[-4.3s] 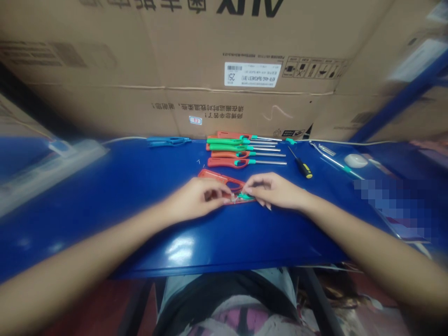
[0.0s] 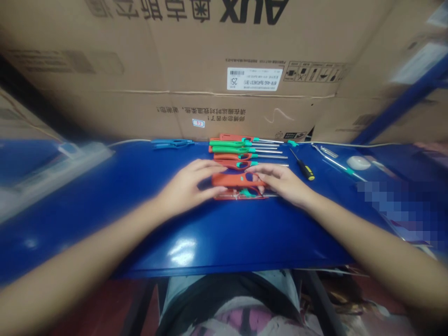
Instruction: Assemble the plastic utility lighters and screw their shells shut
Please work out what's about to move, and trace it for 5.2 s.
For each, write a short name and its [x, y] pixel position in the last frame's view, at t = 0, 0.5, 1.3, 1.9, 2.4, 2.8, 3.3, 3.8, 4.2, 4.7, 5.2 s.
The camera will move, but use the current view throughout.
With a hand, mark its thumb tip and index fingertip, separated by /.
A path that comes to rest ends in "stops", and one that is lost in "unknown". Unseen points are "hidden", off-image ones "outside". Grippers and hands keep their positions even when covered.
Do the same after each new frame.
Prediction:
orange utility lighter body with metal nozzle: [240, 195] [240, 197] [240, 198] [240, 198] [240, 197] [241, 195] [241, 190] [239, 187] [238, 193] [238, 197] [236, 186]
orange lighter shell half: [238, 180] [239, 189] [240, 192] [240, 193] [239, 192] [240, 192] [240, 187] [239, 184] [236, 191] [237, 196] [235, 185]
small green nozzle collar: hidden hidden hidden hidden [308, 193] [309, 191] [304, 184] [302, 184] [301, 183] [307, 183] [299, 170]
left hand: [224, 189]/[228, 172] [224, 201]/[228, 188] [224, 201]/[231, 190] [226, 201]/[232, 191] [223, 200]/[228, 191] [229, 198]/[227, 195] [228, 194]/[226, 191] [225, 192]/[228, 180] [229, 201]/[230, 191] [232, 206]/[232, 200] [226, 197]/[225, 191]
right hand: [256, 174]/[246, 173] [250, 196]/[244, 184] [252, 200]/[249, 190] [251, 201]/[250, 191] [248, 200]/[243, 191] [251, 199]/[251, 195] [249, 193]/[249, 187] [254, 186]/[258, 185] [250, 201]/[244, 189] [251, 199]/[245, 196] [256, 185]/[253, 180]

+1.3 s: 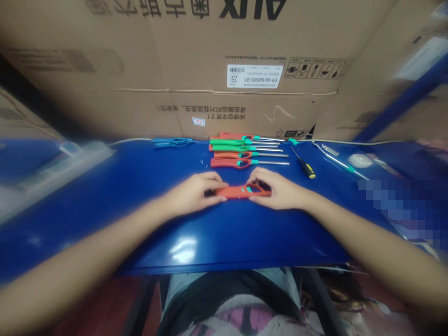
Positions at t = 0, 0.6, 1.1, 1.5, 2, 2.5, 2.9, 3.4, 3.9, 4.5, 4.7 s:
orange utility lighter body with metal nozzle: [241, 196] [241, 196] [240, 195] [242, 193] [241, 188] [240, 185] [238, 191] [239, 196] [237, 184] [235, 180] [228, 173]
orange lighter shell half: [240, 190] [240, 191] [239, 190] [241, 190] [241, 185] [239, 182] [237, 190] [238, 194] [235, 183] [233, 179] [226, 172]
small green nozzle collar: hidden hidden [309, 191] [310, 189] [305, 182] [303, 182] [301, 181] [308, 181] [300, 168] [279, 167] [274, 166]
left hand: [225, 199]/[231, 189] [227, 200]/[233, 189] [223, 198]/[229, 189] [229, 196]/[227, 193] [229, 192]/[226, 189] [226, 190]/[228, 179] [229, 199]/[230, 189] [233, 204]/[233, 198] [226, 195]/[226, 189] [219, 186]/[220, 182] [213, 180]/[214, 176]
right hand: [252, 198]/[249, 188] [252, 200]/[251, 189] [249, 198]/[243, 189] [252, 197]/[252, 193] [250, 191]/[250, 185] [255, 185]/[258, 183] [250, 199]/[245, 187] [251, 197]/[245, 194] [257, 183]/[254, 178] [262, 179]/[258, 170] [270, 170]/[269, 167]

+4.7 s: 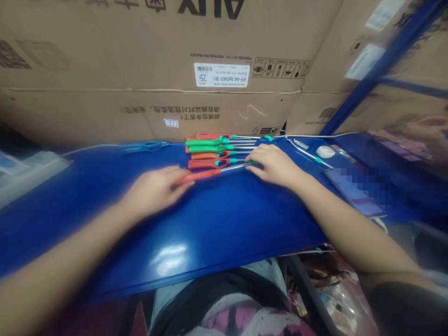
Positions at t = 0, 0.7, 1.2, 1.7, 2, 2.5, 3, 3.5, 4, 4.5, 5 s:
orange utility lighter body with metal nozzle: [205, 175] [210, 183] [208, 191] [209, 199] [211, 192] [221, 190] [223, 196] [219, 201] [225, 200] [233, 198] [232, 198]
orange lighter shell half: [203, 175] [208, 182] [206, 190] [207, 199] [210, 191] [219, 190] [221, 196] [217, 200] [223, 199] [231, 197] [230, 198]
black and yellow screwdriver: [278, 160] [278, 160] [278, 160] [278, 160] [278, 160] [273, 149] [267, 137] [203, 174] [223, 146] [233, 163] [232, 165]
small green nozzle collar: [251, 164] [243, 175] [234, 184] [232, 193] [235, 187] [245, 182] [247, 188] [247, 188] [247, 188] hidden hidden
left hand: [190, 184]/[192, 179] [195, 192]/[196, 188] [212, 200]/[201, 204] [208, 208]/[207, 207] [206, 199]/[205, 195] [200, 200]/[203, 189] [202, 208]/[205, 197] [207, 213]/[207, 201] [212, 216]/[212, 201] [219, 204]/[218, 193] [212, 199]/[213, 196]
right hand: [247, 168]/[246, 165] [241, 179]/[238, 176] [234, 191]/[231, 184] [231, 197]/[234, 194] [232, 191]/[233, 189] [257, 165]/[255, 162] [265, 142]/[257, 133] [204, 174]/[195, 175] [218, 150]/[222, 147] [241, 140]/[241, 152] [239, 142]/[239, 155]

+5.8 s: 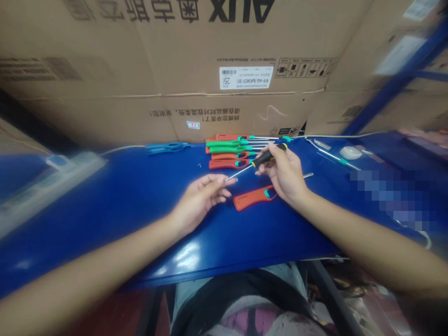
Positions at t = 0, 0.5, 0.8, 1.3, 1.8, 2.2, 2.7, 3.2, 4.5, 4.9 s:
black and yellow screwdriver: [260, 161] [262, 160] [263, 162] [264, 162] [273, 177] [267, 178] [260, 173] [257, 175] [257, 178] [262, 176]
left hand: [227, 179]/[226, 180] [228, 180]/[230, 178] [234, 189]/[231, 188] [235, 192]/[234, 191] [243, 213]/[242, 213] [245, 213]/[242, 214] [241, 215]/[244, 190] [239, 215]/[247, 198] [239, 215]/[247, 198] [243, 213]/[245, 199]
right hand: [269, 142]/[266, 151] [272, 140]/[269, 150] [271, 141]/[269, 151] [270, 145]/[269, 153] [270, 170]/[267, 165] [253, 194]/[252, 159] [255, 183]/[261, 145] [253, 185]/[255, 149] [252, 189]/[255, 154] [256, 187]/[264, 151]

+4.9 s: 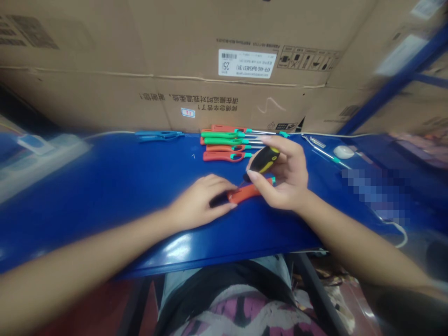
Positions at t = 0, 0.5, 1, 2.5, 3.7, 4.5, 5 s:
black and yellow screwdriver: [258, 166] [264, 164] [266, 162] [256, 171] [254, 171] [264, 166] [264, 166]
left hand: [235, 206]/[239, 192] [233, 199]/[236, 198] [230, 197]/[233, 197] [234, 207]/[239, 192] [233, 206]/[240, 192] [231, 197]/[235, 196] [232, 197]/[235, 196]
right hand: [250, 179]/[262, 140] [253, 180]/[275, 133] [258, 174]/[279, 132] [250, 184]/[258, 151] [247, 182]/[255, 153] [255, 177]/[271, 144] [253, 178]/[274, 142]

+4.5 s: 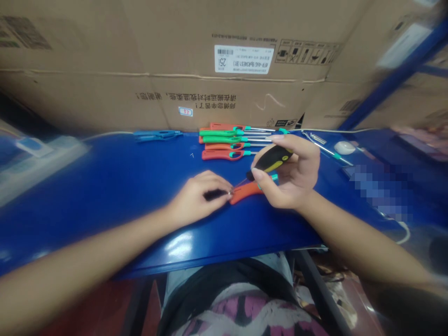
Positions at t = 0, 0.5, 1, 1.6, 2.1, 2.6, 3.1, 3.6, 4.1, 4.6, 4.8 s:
orange utility lighter body with metal nozzle: [251, 189] [251, 190] [250, 191] [250, 191] [248, 192] [249, 191] [261, 186] stops
orange lighter shell half: [250, 189] [250, 189] [248, 190] [249, 190] [246, 191] [248, 190] [259, 185] stops
black and yellow screwdriver: [263, 164] [263, 164] [255, 166] [257, 164] [255, 167] [247, 163] [257, 149] [258, 151] [265, 155] [263, 154] [268, 155]
left hand: [231, 197]/[234, 195] [232, 197]/[235, 195] [233, 198]/[235, 199] [233, 205]/[239, 190] [233, 205]/[239, 190] [234, 206]/[240, 191] [246, 199]/[254, 184] [250, 198]/[256, 184] stops
right hand: [254, 176]/[271, 141] [252, 177]/[273, 139] [246, 180]/[258, 137] [248, 180]/[257, 138] [246, 181]/[251, 143] [246, 179]/[238, 136] [247, 155]/[239, 133] [264, 148]/[246, 123] [252, 164]/[244, 140] [266, 150]/[247, 129] [260, 159]/[249, 138]

